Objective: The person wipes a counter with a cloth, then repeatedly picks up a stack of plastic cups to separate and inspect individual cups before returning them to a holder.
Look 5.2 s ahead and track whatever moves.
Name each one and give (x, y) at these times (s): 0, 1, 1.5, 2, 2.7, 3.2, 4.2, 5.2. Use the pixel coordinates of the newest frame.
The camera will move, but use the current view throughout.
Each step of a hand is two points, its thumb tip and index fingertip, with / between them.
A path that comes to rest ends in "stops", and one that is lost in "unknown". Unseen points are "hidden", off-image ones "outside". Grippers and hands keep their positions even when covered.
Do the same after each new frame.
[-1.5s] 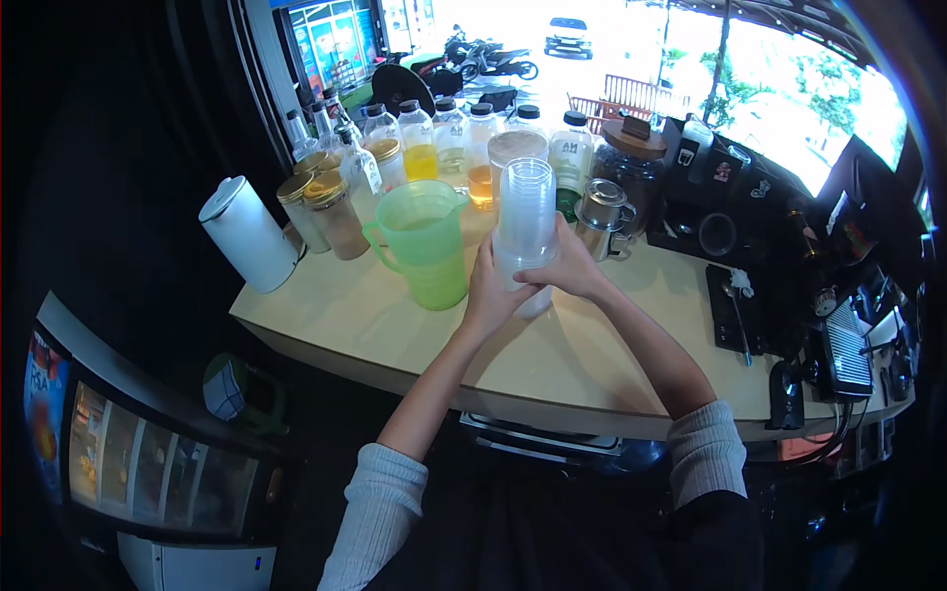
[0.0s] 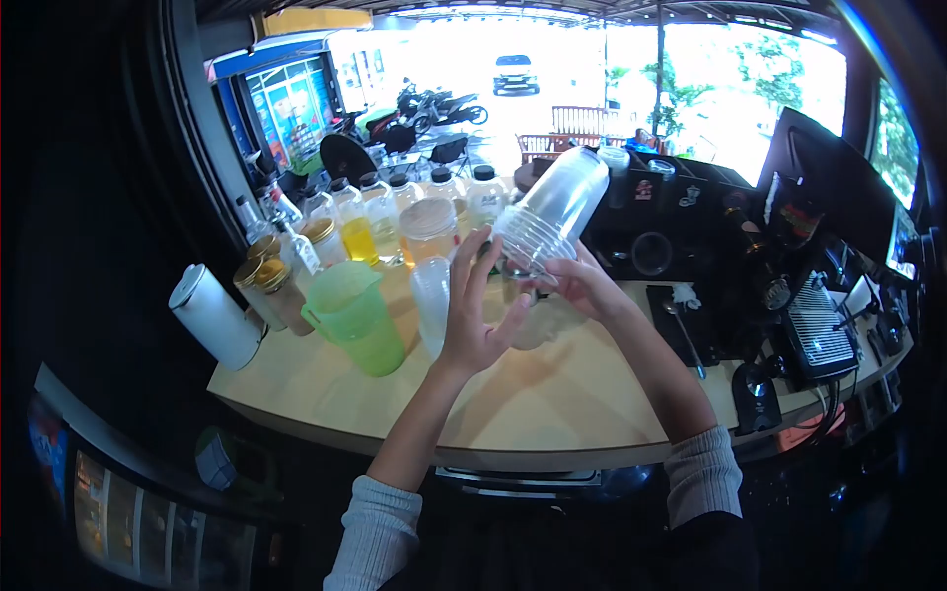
stack of clear plastic cups: (550, 214) (614, 308) stops
left hand: (524, 297)/(496, 237) (590, 303)/(587, 290) (584, 305)/(576, 292) (583, 305)/(575, 291) (583, 305)/(582, 302) (585, 305)/(584, 304) (599, 313)/(585, 301) (587, 305)/(582, 303)
right hand: (546, 266)/(534, 226) (641, 306)/(630, 298) (652, 305)/(637, 302) (659, 304)/(647, 297) (657, 307)/(656, 287) stops

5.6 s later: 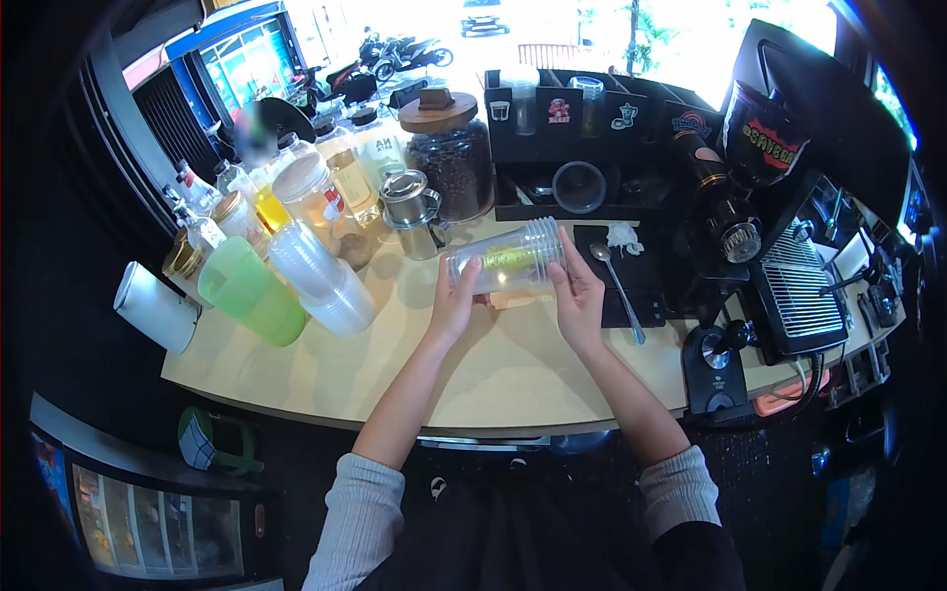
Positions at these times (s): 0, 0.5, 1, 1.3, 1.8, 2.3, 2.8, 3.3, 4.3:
stack of clear plastic cups: (503, 257) (504, 257) (488, 244) (513, 217) (600, 57) (592, 59) (587, 85) (588, 98) (590, 93)
left hand: (475, 257)/(474, 257) (476, 259)/(469, 249) (501, 247)/(494, 236) (542, 256)/(515, 214) (539, 246)/(520, 224) (543, 246)/(531, 228) (544, 246)/(531, 230) (542, 246)/(530, 229) (337, 337)/(291, 297)
right hand: (551, 264)/(562, 226) (553, 264)/(563, 226) (527, 281)/(551, 247) (533, 259)/(569, 194) (583, 42)/(640, 1) (572, 47)/(606, 11) (572, 87)/(593, 51) (571, 66)/(584, 63) (320, 324)/(322, 244)

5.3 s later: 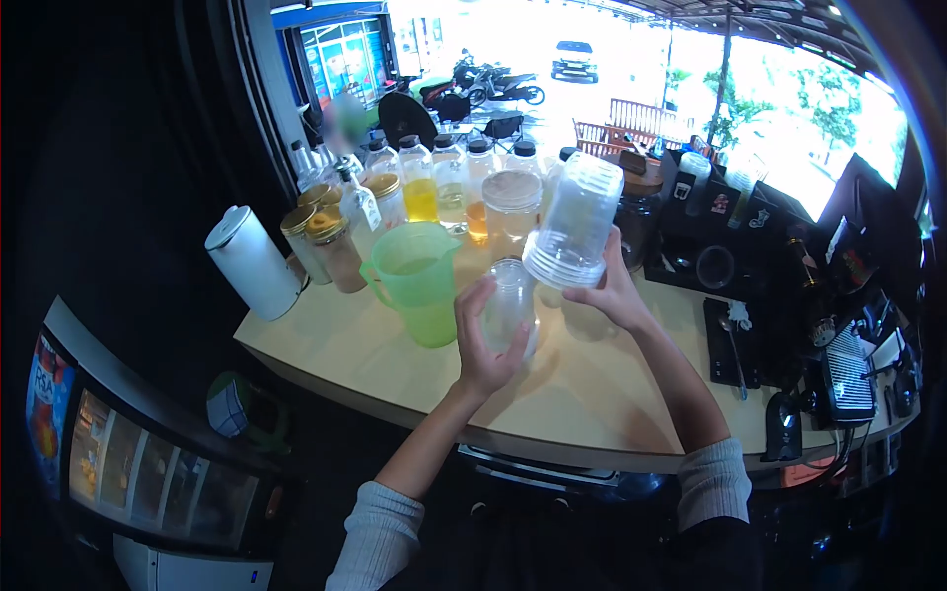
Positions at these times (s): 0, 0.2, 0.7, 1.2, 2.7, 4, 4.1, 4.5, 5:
stack of clear plastic cups: (574, 222) (625, 251) (661, 306) (669, 321) (669, 319) (667, 319) (667, 319) (664, 323) (666, 310)
left hand: (528, 325)/(490, 280) (598, 320)/(562, 264) (634, 288)/(631, 286) (656, 329)/(642, 299) (642, 312)/(641, 315) (646, 313)/(643, 315) (648, 312)/(642, 313) (648, 314)/(640, 315) (670, 311)/(656, 301)
right hand: (564, 292)/(584, 223) (665, 295)/(628, 266) (707, 305)/(691, 309) (703, 316)/(684, 318) (706, 323)/(706, 300) (698, 326)/(704, 302) (700, 325)/(704, 302) (696, 332)/(696, 309) (689, 339)/(706, 305)

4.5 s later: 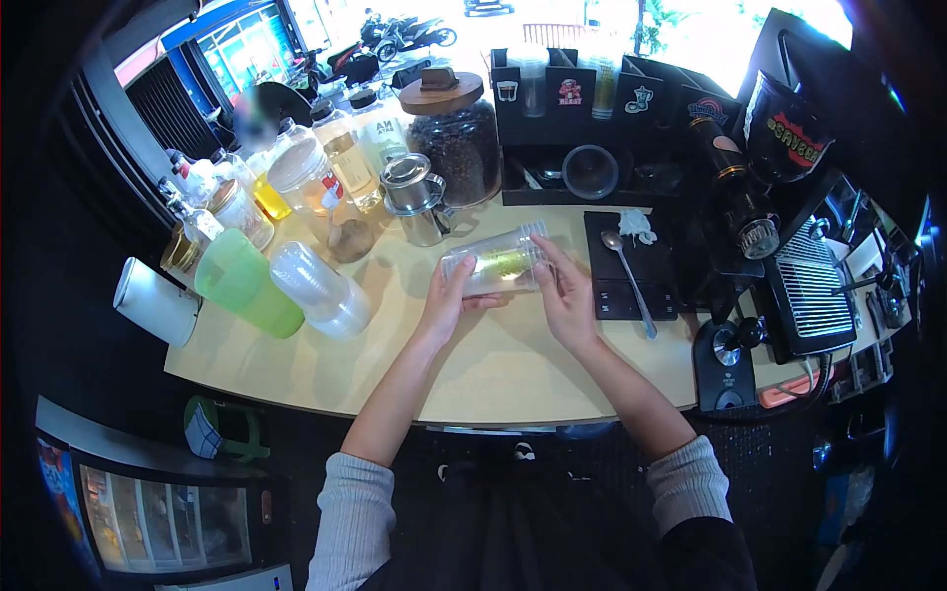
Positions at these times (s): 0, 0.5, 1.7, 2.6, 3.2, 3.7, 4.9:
stack of clear plastic cups: (496, 262) (490, 245) (611, 8) (600, 45) (601, 61) stops
left hand: (470, 256)/(475, 256) (494, 246)/(487, 235) (559, 256)/(550, 234) (560, 254)/(550, 233) (546, 245)/(533, 222) (320, 297)/(316, 301) (332, 346)/(290, 285)
right hand: (536, 267)/(532, 236) (521, 280)/(547, 228) outside (578, 53)/(604, 18) (572, 45)/(583, 10) (359, 300)/(354, 245) (295, 333)/(308, 266)

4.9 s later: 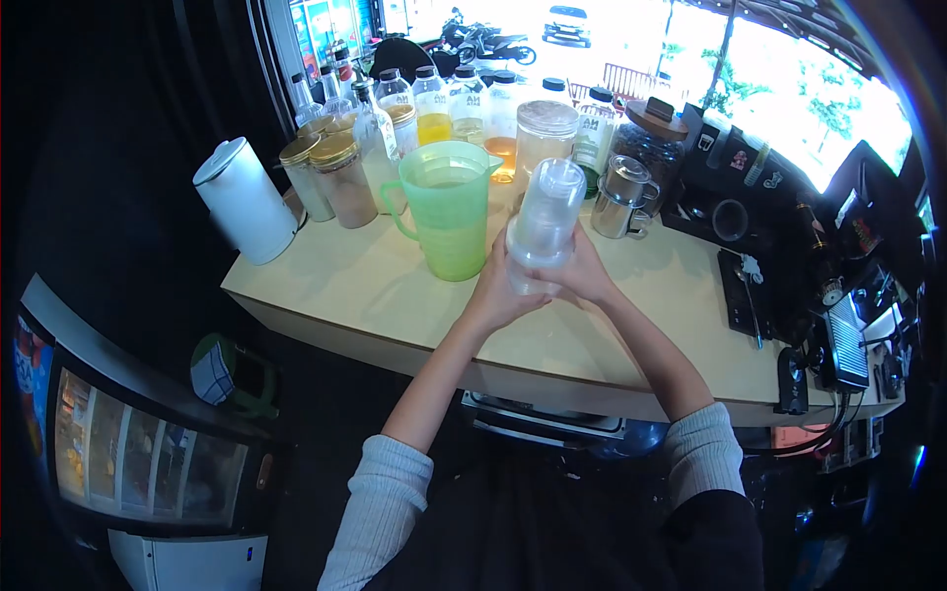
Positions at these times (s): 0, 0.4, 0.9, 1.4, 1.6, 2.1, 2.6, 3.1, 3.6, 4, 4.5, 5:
stack of clear plastic cups: (546, 216) (625, 160) (679, 236) (698, 242) (694, 248) (685, 246) (758, 230) (785, 116) (766, 128) (765, 131) (763, 142) (763, 142)
stack of clear plastic cups: (533, 275) (533, 241) stops
left hand: (551, 296)/(511, 224) (551, 277)/(519, 225) (678, 242)/(657, 197) (692, 234)/(676, 234) (684, 240)/(673, 238) (682, 240)/(667, 236) (716, 244)/(704, 233) (720, 285)/(711, 272) (722, 287)/(713, 271) (721, 286)/(712, 272) (718, 284)/(710, 270) (683, 268)/(680, 248)
right hand: (530, 271)/(549, 213) (626, 218)/(628, 167) (728, 235)/(695, 263) (736, 249)/(717, 253) (735, 253)/(714, 256) (721, 262)/(719, 253) (753, 243)/(781, 201) (772, 101)/(800, 89) (756, 122)/(777, 106) (755, 128)/(775, 109) (759, 127)/(770, 106) (707, 188)/(715, 190)

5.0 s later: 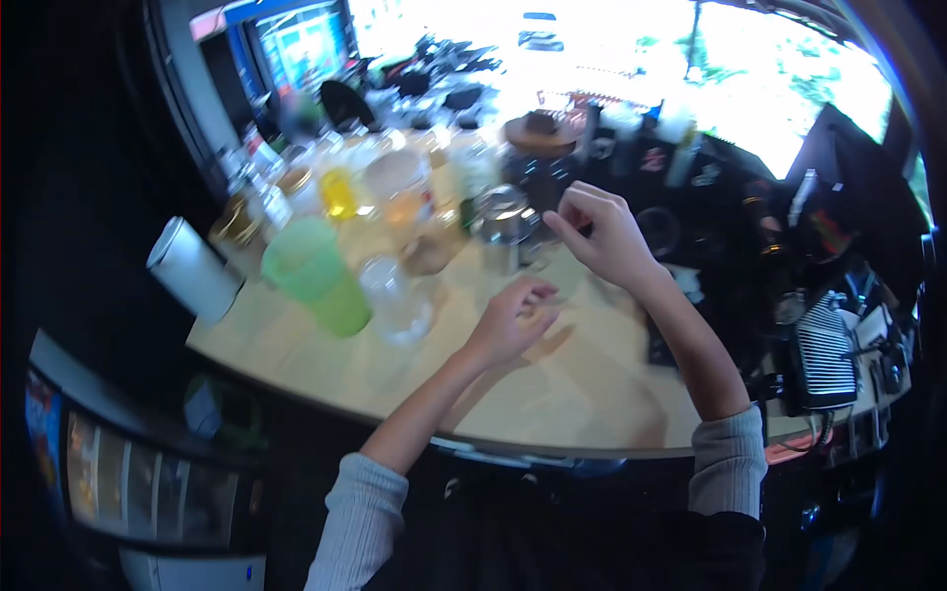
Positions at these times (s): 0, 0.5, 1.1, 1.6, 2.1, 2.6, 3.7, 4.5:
stack of clear plastic cups: (395, 300) (393, 298) (445, 290) (505, 288) (516, 293) (528, 299) (595, 297) (580, 289)
left hand: (550, 314)/(546, 291) (369, 325)/(357, 311) (399, 284)/(402, 255) (485, 271)/(485, 256) (489, 286)/(491, 270) (497, 288)/(503, 282) (571, 289)/(570, 284) (556, 283)/(560, 283)
right hand: (552, 222)/(568, 220) (395, 345)/(407, 275) (492, 303)/(460, 291) (567, 308)/(549, 304) (578, 295)/(565, 291) (586, 298)/(578, 297) (645, 303)/(643, 275) (623, 294)/(622, 271)

